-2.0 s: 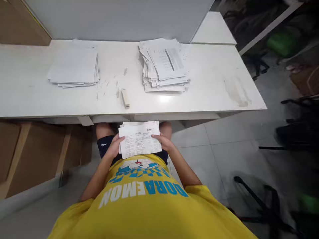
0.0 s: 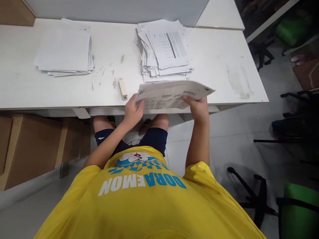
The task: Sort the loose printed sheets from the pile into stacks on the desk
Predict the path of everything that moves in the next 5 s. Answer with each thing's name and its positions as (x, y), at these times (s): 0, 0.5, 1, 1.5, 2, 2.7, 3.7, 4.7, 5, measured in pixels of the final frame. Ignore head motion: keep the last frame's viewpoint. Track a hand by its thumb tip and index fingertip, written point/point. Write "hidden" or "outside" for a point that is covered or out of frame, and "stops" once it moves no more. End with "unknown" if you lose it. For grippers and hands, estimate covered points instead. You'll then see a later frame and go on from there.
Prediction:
printed form sheets with tables: (172, 96) (168, 86) (165, 96) (144, 116) (146, 109) (147, 107) (168, 48) (166, 52) (166, 52)
blank white sheets: (64, 49) (64, 49) (64, 49) (64, 49) (64, 49) (64, 49) (64, 49) (3, 47) (88, 97)
left hand: (144, 101)/(143, 96) (148, 91)/(142, 84) (146, 94)/(144, 86) (127, 112)/(126, 114) (125, 103)/(125, 91) (121, 102)/(127, 92) (94, 87)/(91, 73) (7, 70)/(19, 73) (72, 105)/(76, 105)
right hand: (182, 97)/(183, 91) (175, 89)/(174, 85) (176, 101)/(174, 97) (158, 117)/(157, 113) (160, 109)/(159, 104) (161, 107)/(160, 103) (173, 58)/(175, 55) (153, 84)/(152, 79) (131, 83)/(116, 87)

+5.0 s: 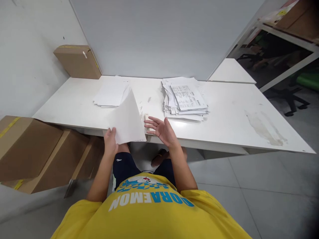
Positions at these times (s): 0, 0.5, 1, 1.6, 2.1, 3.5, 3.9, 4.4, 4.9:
blank white sheets: (126, 121) (161, 143) (165, 140) (167, 138) (188, 133) (187, 96) stops
blank white sheets: (111, 92) (111, 92) (111, 92) (111, 92) (111, 92) (109, 109) (91, 112) (81, 133) (103, 128)
left hand: (114, 126)/(115, 126) (142, 142)/(144, 144) (142, 136)/(141, 134) (143, 132)/(152, 125) (143, 131)/(152, 124) (96, 120)/(96, 123) (86, 123)/(87, 126) (80, 148)/(80, 148) (95, 137)/(98, 137)
right hand: (162, 118)/(148, 118) (179, 139)/(172, 141) (178, 142)/(177, 140) (181, 140)/(179, 137) (200, 136)/(200, 134) (168, 119)/(172, 111) (126, 107)/(126, 101) (120, 104)/(121, 106) (128, 123)/(127, 121)

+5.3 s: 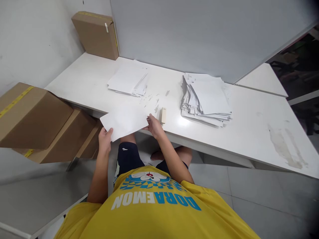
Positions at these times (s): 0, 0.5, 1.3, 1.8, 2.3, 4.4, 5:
blank white sheets: (125, 120) (131, 128) (151, 140) (180, 137) (179, 136) (212, 96) (210, 95)
left hand: (114, 127)/(111, 125) (115, 135)/(113, 130) (134, 137)/(134, 133) (155, 124)/(153, 116) (155, 122)/(164, 116) (199, 85)/(191, 83) (167, 80)/(164, 71)
right hand: (147, 114)/(141, 117) (146, 122)/(143, 121) (166, 141)/(163, 136) (192, 143)/(190, 137) (191, 141)/(189, 134) (226, 91)/(224, 96) (238, 94)/(234, 94)

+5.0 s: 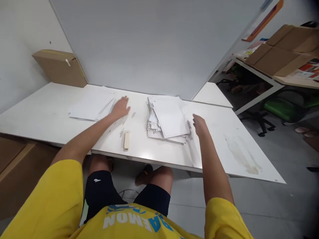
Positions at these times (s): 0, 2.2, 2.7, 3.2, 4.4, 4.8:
thick stack of printed sheets: (93, 106) hidden hidden (53, 135) (74, 138) (67, 139)
bundle of text-printed sheets: hidden hidden hidden (100, 104) (109, 102) (116, 101)
right hand: (192, 115)/(191, 114) (151, 136)/(151, 133) (151, 134)/(149, 130) (84, 129)/(83, 130) (109, 113)/(115, 105) (106, 113)/(108, 112)

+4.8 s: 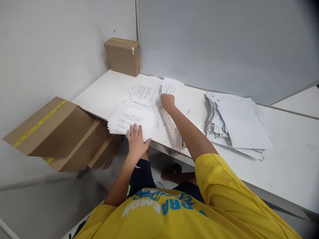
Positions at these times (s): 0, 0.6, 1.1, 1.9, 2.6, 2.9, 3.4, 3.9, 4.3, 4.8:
thick stack of printed sheets: (132, 120) (126, 121) (126, 121) (121, 121) (123, 118) (123, 116) (134, 118) stops
bundle of text-printed sheets: (170, 90) (141, 124) (154, 135) (142, 125) (140, 124) (139, 122) (142, 89) (147, 114) (161, 150) (176, 194)
left hand: (149, 138)/(141, 125) (147, 142)/(150, 141) (151, 157)/(145, 146) (126, 127)/(120, 123) (124, 125)/(119, 114) (120, 124)/(113, 117) (132, 115)/(127, 105) (139, 111)/(139, 107) (135, 122)/(149, 117) (148, 147)/(164, 139)
right hand: (159, 100)/(159, 99) (141, 108)/(147, 104) (162, 130)/(162, 128) (139, 124)/(145, 111) (144, 120)/(145, 112) (146, 117)/(147, 111) (155, 102)/(159, 94) (160, 110)/(158, 106) (181, 152)/(173, 143) (187, 184)/(177, 172)

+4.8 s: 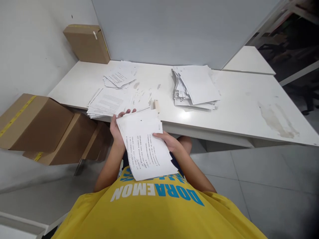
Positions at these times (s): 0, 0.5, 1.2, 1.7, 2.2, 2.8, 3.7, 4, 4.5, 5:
bundle of text-printed sheets: (146, 145) (144, 144) (152, 120) (152, 125) (153, 142) (180, 136) (179, 123) (177, 123) (176, 124) (173, 122)
left hand: (115, 113)/(131, 107) (122, 117)/(128, 111) (138, 123)/(140, 115) (140, 129)/(139, 123) (142, 136)/(146, 133) (163, 126)/(163, 119) (157, 115)/(161, 108) (157, 113)/(160, 108) stops
right hand: (153, 135)/(148, 132) (151, 134)/(146, 132) (161, 114)/(159, 110) (169, 117)/(161, 114) (184, 106)/(166, 104) (176, 147)/(177, 141) (169, 130)/(170, 126) (169, 129)/(167, 126) (165, 129)/(171, 125) (165, 127)/(171, 122)

